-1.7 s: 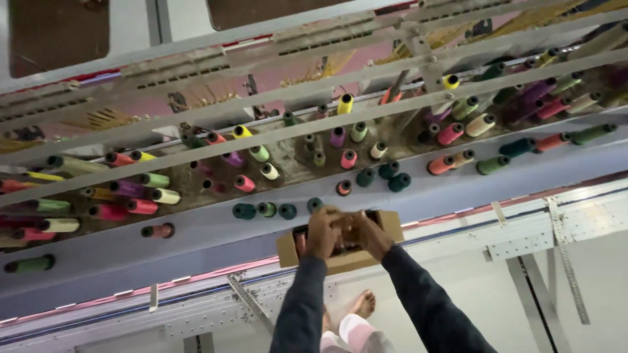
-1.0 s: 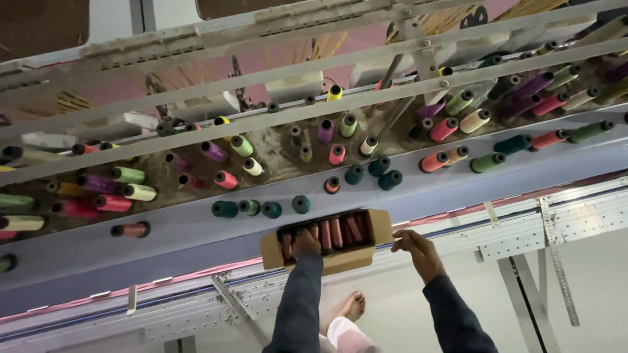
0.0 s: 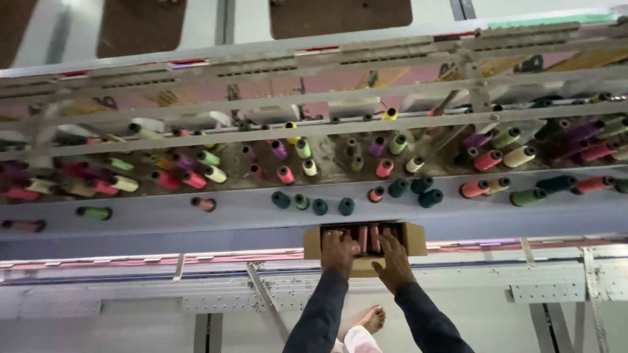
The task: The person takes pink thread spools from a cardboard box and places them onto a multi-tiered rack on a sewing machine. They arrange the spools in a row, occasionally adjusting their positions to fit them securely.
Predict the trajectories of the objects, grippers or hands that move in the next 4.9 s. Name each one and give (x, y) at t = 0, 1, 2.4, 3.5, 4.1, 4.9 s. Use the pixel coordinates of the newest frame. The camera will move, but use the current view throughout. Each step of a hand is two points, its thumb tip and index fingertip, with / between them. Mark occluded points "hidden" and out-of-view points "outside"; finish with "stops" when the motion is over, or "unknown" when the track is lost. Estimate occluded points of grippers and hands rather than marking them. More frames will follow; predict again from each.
dusty pink thread spool: (388, 236) (361, 207) (284, 220) (262, 223) (258, 216) (258, 149)
coral orange thread spool: hidden (271, 137) (271, 137) hidden hidden (209, 179)
left hand: (349, 243)/(347, 236) (326, 256)/(332, 262) (233, 202)/(233, 197) (279, 150)/(286, 130) (278, 140)/(275, 126) (207, 169)/(197, 146)
right hand: (374, 264)/(377, 234) (351, 214)/(345, 202) (275, 223)/(279, 205) (263, 223)/(268, 214) (265, 220)/(269, 209) (261, 152)/(278, 148)

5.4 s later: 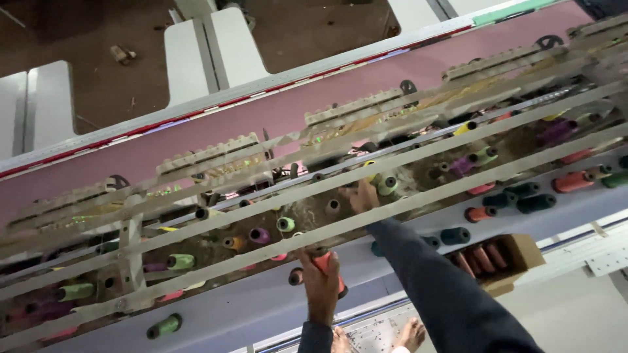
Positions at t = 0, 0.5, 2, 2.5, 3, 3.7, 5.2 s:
coral orange thread spool: (329, 272) (345, 293) (470, 287) (360, 289) (362, 292) (408, 283) (500, 307)
left hand: (332, 254)/(306, 236) (344, 266)/(343, 259) (339, 286)/(354, 287) (346, 300)/(351, 300) (359, 268)/(362, 265) (325, 262)/(339, 270) (275, 290)/(276, 285)
right hand: (348, 190)/(353, 178) (382, 287)/(364, 275) (478, 268)/(480, 273) (367, 288)/(365, 282) (357, 253)/(354, 223) (412, 264)/(403, 253) (473, 311)/(487, 293)

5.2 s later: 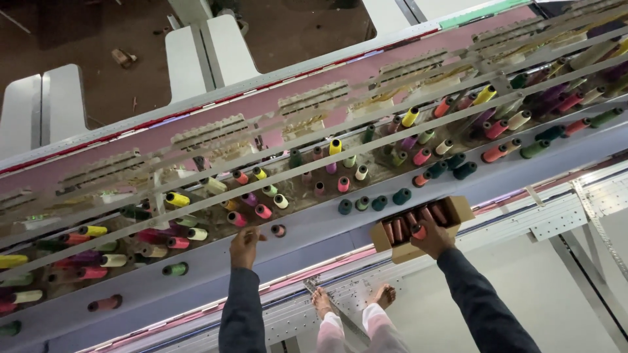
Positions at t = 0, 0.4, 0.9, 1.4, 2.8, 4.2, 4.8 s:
coral orange thread spool: (419, 231) (417, 241) (402, 269) (368, 306) (360, 320) (370, 311) (359, 295)
left hand: (260, 230)/(261, 228) (258, 238)/(260, 232) (324, 279)/(330, 278) (321, 294)/(331, 293) (338, 322)/(350, 318) outside (331, 264)/(341, 271)
right hand: (405, 240)/(416, 228) (406, 251)/(413, 239) (402, 281)/(399, 271) (365, 316)/(365, 307) (347, 301)/(349, 308) (354, 301)/(359, 303) (350, 300)/(349, 300)

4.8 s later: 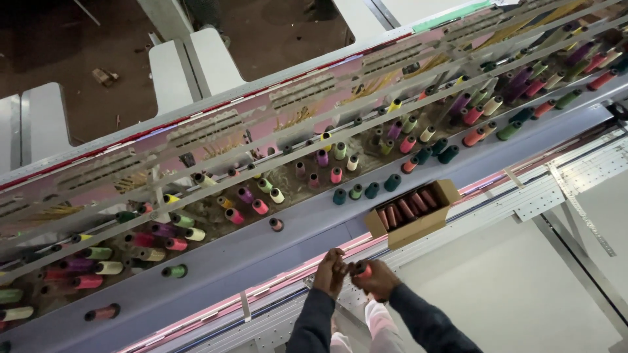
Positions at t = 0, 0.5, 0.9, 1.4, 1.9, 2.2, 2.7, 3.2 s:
coral orange thread spool: (363, 271) (363, 257) (354, 256) (358, 239) (330, 220) (318, 211) (313, 209) (313, 209)
left hand: (333, 248)/(343, 254) (339, 239)/(343, 250) (339, 245)/(341, 253) (322, 246)/(328, 251) (353, 266)/(340, 250) (341, 278)/(338, 270) (340, 278)/(340, 270) (381, 254)/(383, 251)
right hand: (355, 279)/(354, 279) (350, 251)/(357, 250) (344, 245)/(348, 246) (348, 243)/(351, 243) (323, 212)/(328, 217) (313, 220)/(316, 209) (317, 225)/(316, 209) (411, 223)/(414, 219)

